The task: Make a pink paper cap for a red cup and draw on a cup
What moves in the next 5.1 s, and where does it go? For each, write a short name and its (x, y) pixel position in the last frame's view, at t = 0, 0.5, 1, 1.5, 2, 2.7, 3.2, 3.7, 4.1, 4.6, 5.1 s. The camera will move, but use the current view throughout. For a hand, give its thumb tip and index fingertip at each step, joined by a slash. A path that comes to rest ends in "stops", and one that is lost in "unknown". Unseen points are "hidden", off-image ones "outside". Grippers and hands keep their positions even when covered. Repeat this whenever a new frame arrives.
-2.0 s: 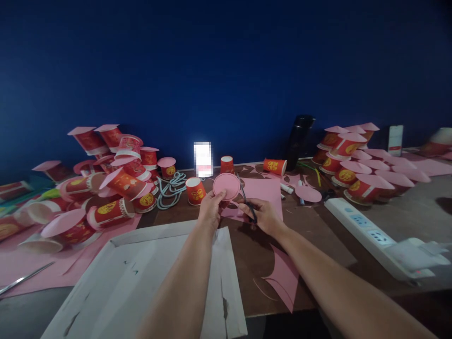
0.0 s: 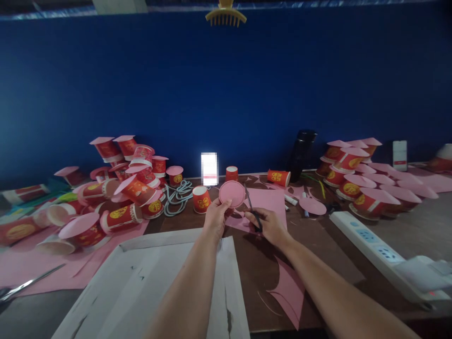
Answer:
black-handled scissors: (253, 211) (253, 211) (251, 213) (250, 215) (251, 213) (249, 216) (250, 216) (245, 216) stops
right hand: (247, 213)/(244, 214) (246, 213)/(244, 214) (244, 217)/(241, 216) (243, 218)/(240, 218) (244, 216)/(241, 213) (242, 219)/(240, 218) (242, 219)/(239, 220) (240, 224)/(239, 226) (238, 224)/(238, 228) (238, 224)/(241, 233) (239, 224)/(245, 234)

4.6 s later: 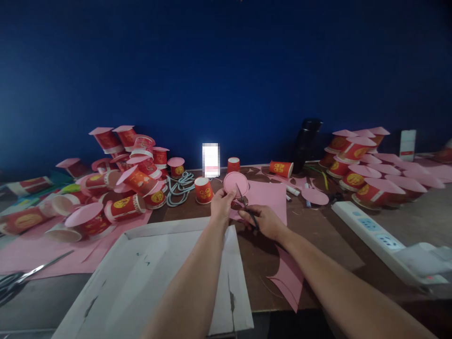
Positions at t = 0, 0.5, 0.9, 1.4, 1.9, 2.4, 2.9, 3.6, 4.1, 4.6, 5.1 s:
pink paper circle: (236, 185) (235, 186) (235, 186) (233, 185) (227, 184) (231, 186) (237, 187) (249, 206) (255, 213) (248, 207) (248, 207)
black-handled scissors: (245, 206) (246, 207) (246, 207) (244, 209) (257, 207) (260, 203) (262, 205) (261, 202) stops
left hand: (236, 188)/(234, 191) (235, 189)/(234, 192) (234, 188)/(232, 192) (229, 187)/(227, 191) (223, 186)/(222, 191) (227, 187)/(226, 191) (232, 189)/(232, 193) (246, 212)/(241, 198) (252, 219)/(257, 205) (247, 209)/(247, 215) (249, 208)/(246, 213)
right hand: (241, 213)/(243, 222) (242, 213)/(247, 223) (242, 213)/(247, 222) (241, 218)/(240, 219) (253, 212)/(259, 204) (260, 210)/(267, 205) (265, 206)/(270, 206) (257, 206)/(256, 197) (256, 202)/(256, 199) (264, 196)/(261, 196) (290, 201)/(290, 190)

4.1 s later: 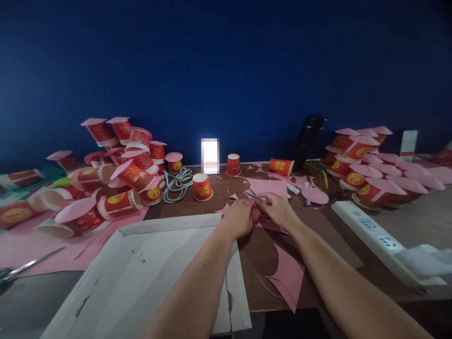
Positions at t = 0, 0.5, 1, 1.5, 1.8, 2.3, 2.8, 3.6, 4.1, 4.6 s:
pink paper circle: (254, 211) (247, 205) (247, 205) (245, 205) (247, 204) (247, 204) (247, 204) (249, 205) stops
slim white marker pen: (294, 186) (294, 186) (293, 189) (293, 178) (290, 172) (283, 188) (282, 193) stops
white glue stick: (293, 189) (293, 189) (293, 189) (293, 189) (293, 189) (293, 189) (293, 189) (282, 172) (265, 200) (261, 203)
left hand: (251, 217)/(256, 203) (246, 207)/(246, 213) (247, 206)/(245, 211) (248, 207)/(245, 211) (247, 207)/(245, 211) (248, 207)/(244, 212) (247, 207)/(245, 211) (247, 205)/(246, 210) (246, 204)/(249, 203) (247, 205)/(250, 204)
right hand: (255, 200)/(255, 196) (263, 194)/(260, 193) (289, 199)/(290, 189) (295, 188)/(296, 185) (293, 184)/(290, 181) (294, 188)/(291, 189) unknown

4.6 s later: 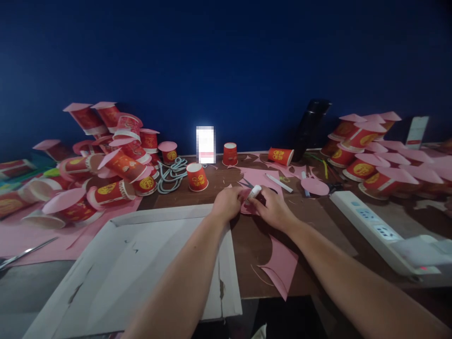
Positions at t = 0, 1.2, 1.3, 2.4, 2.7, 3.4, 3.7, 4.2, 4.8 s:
white glue stick: (254, 193) (256, 197) (260, 192) (262, 190) (249, 198) (259, 193) (249, 197) (264, 188) (263, 188)
right hand: (251, 198)/(252, 195) (255, 203)/(253, 200) (257, 198)/(257, 197) (258, 197)/(258, 197) (249, 202)/(251, 201) (257, 197)/(257, 196) (249, 203)/(251, 203) (265, 190)/(260, 194) (267, 187)/(261, 185)

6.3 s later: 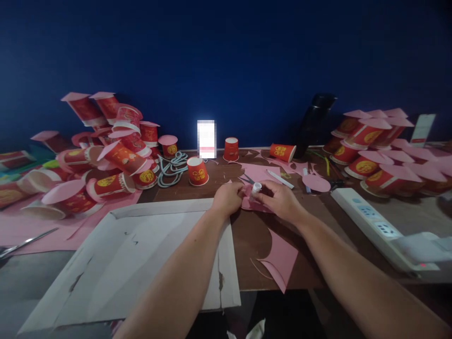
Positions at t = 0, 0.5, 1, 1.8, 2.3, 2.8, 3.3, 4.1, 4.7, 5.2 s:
pink paper circle: (247, 197) (246, 198) (247, 200) (246, 200) (249, 193) (249, 192) (252, 189) (258, 175) stops
white glue stick: (256, 190) (251, 190) (252, 193) (253, 201) (293, 170) (292, 177) (293, 178) (297, 180) stops
left hand: (243, 190)/(245, 194) (242, 191)/(246, 194) (243, 192)/(246, 196) (246, 191)/(247, 196) (245, 191)/(248, 194) (245, 191)/(247, 193) (248, 186)/(253, 184) unknown
right hand: (254, 192)/(252, 187) (249, 194)/(247, 188) (249, 197)/(246, 192) (252, 205)/(247, 199) (300, 168)/(305, 169) (298, 168)/(300, 176) (280, 170)/(278, 180) (263, 179)/(266, 191) (260, 183)/(262, 192) (260, 182)/(262, 192)

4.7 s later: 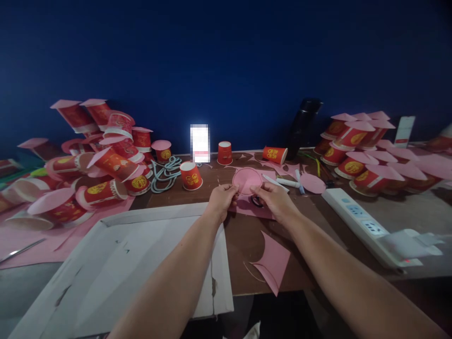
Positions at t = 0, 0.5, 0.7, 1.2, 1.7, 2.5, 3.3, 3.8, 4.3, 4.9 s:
left hand: (242, 184)/(238, 192) (243, 184)/(239, 192) (243, 185)/(239, 192) (248, 189)/(241, 194) (252, 192)/(246, 192) (251, 194)/(247, 191) (248, 190)/(247, 196) (249, 188)/(249, 194) (254, 194)/(249, 200) (251, 190)/(248, 198)

